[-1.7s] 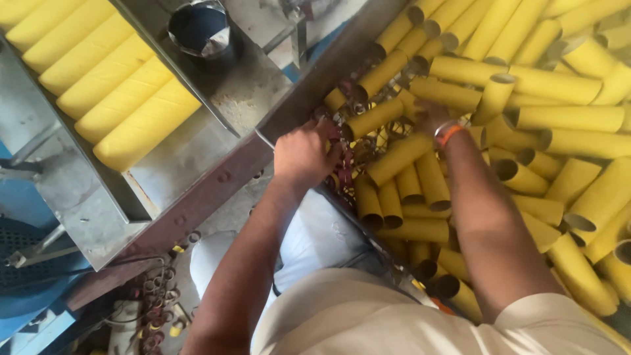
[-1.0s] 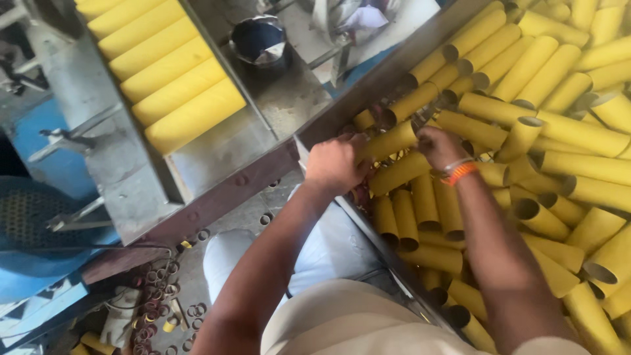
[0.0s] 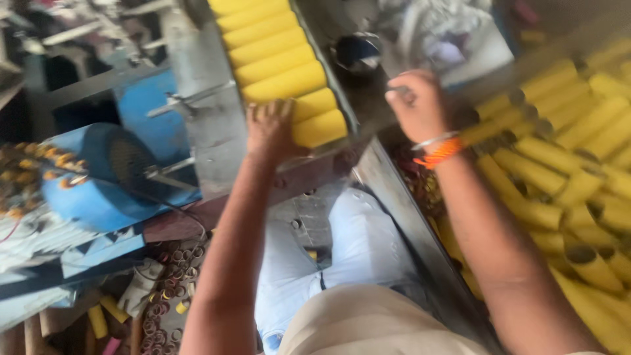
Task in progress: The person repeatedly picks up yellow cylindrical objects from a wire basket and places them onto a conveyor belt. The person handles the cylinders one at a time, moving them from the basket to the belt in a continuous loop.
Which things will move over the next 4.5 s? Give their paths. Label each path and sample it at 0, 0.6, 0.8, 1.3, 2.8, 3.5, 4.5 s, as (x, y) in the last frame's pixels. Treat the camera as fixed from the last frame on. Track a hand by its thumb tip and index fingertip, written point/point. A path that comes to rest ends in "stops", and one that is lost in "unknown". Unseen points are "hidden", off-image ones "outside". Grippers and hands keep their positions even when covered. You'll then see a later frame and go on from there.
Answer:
pair of yellow cardboard tubes: (301, 120) (266, 42) stops
pair of yellow cardboard tubes: hidden (509, 199) (509, 199) (507, 193) (298, 126) (283, 80) (283, 80)
pair of yellow cardboard tubes: hidden hidden hidden hidden (463, 245) (446, 262) (478, 133)
left hand: (311, 159)/(290, 97) (448, 205)/(452, 173) (443, 205)/(448, 179) (454, 196)/(453, 171) (344, 157)/(334, 106) (435, 195)/(429, 174) (403, 223)/(405, 202)
right hand: (393, 99)/(395, 90) (546, 223)/(580, 209) (543, 212)/(584, 203) (537, 190)/(552, 165) (480, 177)/(483, 170) (427, 226)/(428, 217) (550, 123)/(555, 107)

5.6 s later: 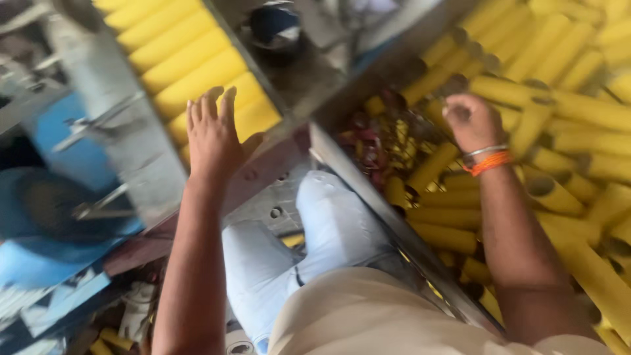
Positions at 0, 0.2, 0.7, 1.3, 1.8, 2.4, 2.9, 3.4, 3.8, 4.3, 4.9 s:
pair of yellow cardboard tubes: (225, 116) (197, 87) stops
pair of yellow cardboard tubes: (414, 182) (414, 182) (402, 189) (413, 190) (372, 99) (208, 117) (225, 112) (192, 83) stops
yellow cardboard tube: hidden hidden hidden hidden hidden hidden hidden (399, 195) (396, 202) (430, 216) (436, 205)
left hand: (267, 137)/(234, 87) (349, 146)/(339, 101) (383, 154)/(381, 125) (390, 155)/(366, 149) (275, 170)/(270, 162) (244, 152)/(191, 87) (254, 146)/(213, 93) (381, 164)/(376, 140) (378, 163)/(375, 140) (381, 162)/(374, 151) (385, 159)/(381, 146)
right hand: (443, 115)/(446, 107) (442, 166)/(447, 148) (412, 161)/(414, 157) (427, 191)/(425, 184) (454, 73)/(451, 68) (274, 88)/(254, 78) (436, 121)/(435, 111) (395, 175)/(397, 162) (369, 182)/(358, 173) (412, 179)/(401, 175) (436, 163)/(428, 156)

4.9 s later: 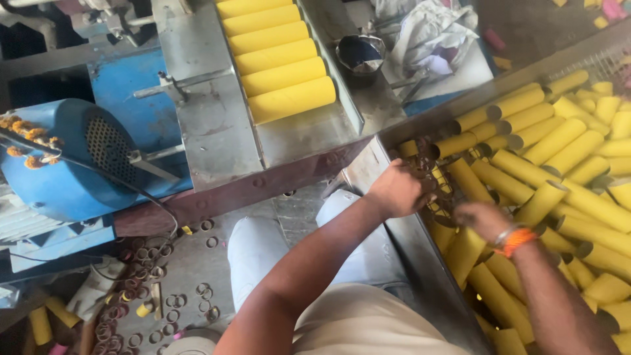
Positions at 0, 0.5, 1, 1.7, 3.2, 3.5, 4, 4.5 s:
yellow cardboard tube: (465, 252) (470, 130) (311, 121) (279, 60) stops
pair of yellow cardboard tubes: hidden hidden hidden (422, 215) (333, 96) (291, 103) (286, 82) (286, 82)
pair of yellow cardboard tubes: hidden hidden hidden hidden hidden hidden (479, 190) (465, 191)
left hand: (431, 200)/(427, 188) (420, 178)/(408, 127) (312, 141)/(306, 101) (424, 184)/(420, 174) (351, 141)/(339, 64) (299, 141)/(282, 78) (388, 148)/(406, 120) (433, 190)/(431, 171)
right hand: (460, 219)/(453, 211) (516, 95)/(517, 93) (429, 152)/(429, 148) (426, 204)/(432, 195) (368, 85)/(371, 66) (363, 99)/(366, 88) (472, 210)/(479, 206) (489, 195)/(498, 194)

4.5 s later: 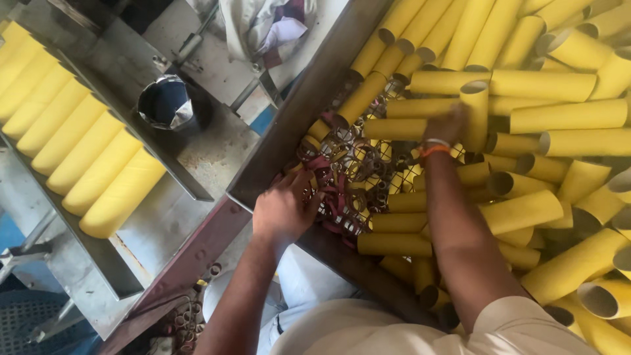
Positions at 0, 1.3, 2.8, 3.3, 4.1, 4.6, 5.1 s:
pair of yellow cardboard tubes: (410, 119) (152, 185) (77, 167) stops
pair of yellow cardboard tubes: hidden hidden (390, 146) (374, 169) (118, 225) (78, 202) (78, 202)
left hand: (321, 194)/(311, 173) (201, 224)/(105, 191) (319, 206)/(311, 182) (324, 198)/(312, 179) (185, 224)/(106, 176) (210, 197)/(167, 164) (321, 214)/(314, 191)
right hand: (436, 110)/(447, 103) (192, 138)/(177, 115) (401, 127)/(396, 101) (378, 135)/(373, 126) (146, 184)/(146, 174) (411, 166)/(414, 153) (367, 225)/(365, 213)

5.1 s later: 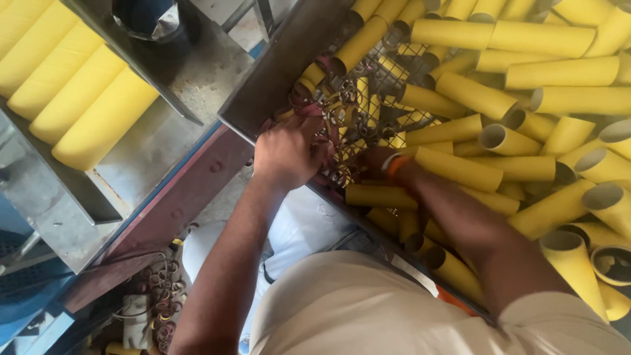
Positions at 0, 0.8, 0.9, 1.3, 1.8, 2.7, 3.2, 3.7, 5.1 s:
pair of yellow cardboard tubes: (385, 177) (377, 71) (340, 55) (162, 120) (27, 39) stops
pair of yellow cardboard tubes: hidden hidden hidden hidden (387, 167) (404, 163) (391, 76) hidden (78, 93)
left hand: (325, 145)/(319, 121) (296, 153)/(259, 97) (276, 162)/(213, 101) (178, 158)/(103, 103) (238, 137)/(195, 88) (318, 146)/(307, 127) (348, 267)/(361, 249) (220, 307)/(146, 276) (331, 147)/(315, 128)
right hand: (362, 178)/(360, 167) (443, 58)/(425, 39) (402, 43)/(387, 23) (175, 86)/(144, 76) (395, 126)/(390, 116) (438, 148)/(435, 143) (443, 85)/(428, 77) unknown

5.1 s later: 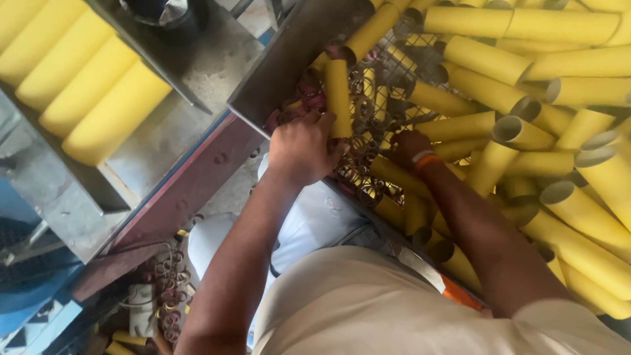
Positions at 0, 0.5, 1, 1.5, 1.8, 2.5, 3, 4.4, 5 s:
pair of yellow cardboard tubes: (449, 137) (459, 134) (375, 38) (127, 146) (154, 132) (71, 102) stops
pair of yellow cardboard tubes: hidden hidden hidden hidden hidden (375, 84) (373, 65) (131, 138) (107, 148)
left hand: (344, 148)/(329, 128) (347, 143)/(331, 127) (255, 162)/(258, 154) (182, 170)/(85, 113) (201, 163)/(129, 103) (323, 126)/(307, 110) (320, 121)/(304, 107) (174, 172)/(81, 113) (235, 157)/(202, 118)
right hand: (385, 155)/(395, 147) (415, 148)/(413, 135) (480, 22)/outside (182, 95)/(149, 91) (293, 69)/(280, 61) (349, 93)/(345, 73) (362, 57)/(362, 54) (144, 92)/(129, 80) (417, 121)/(416, 113)

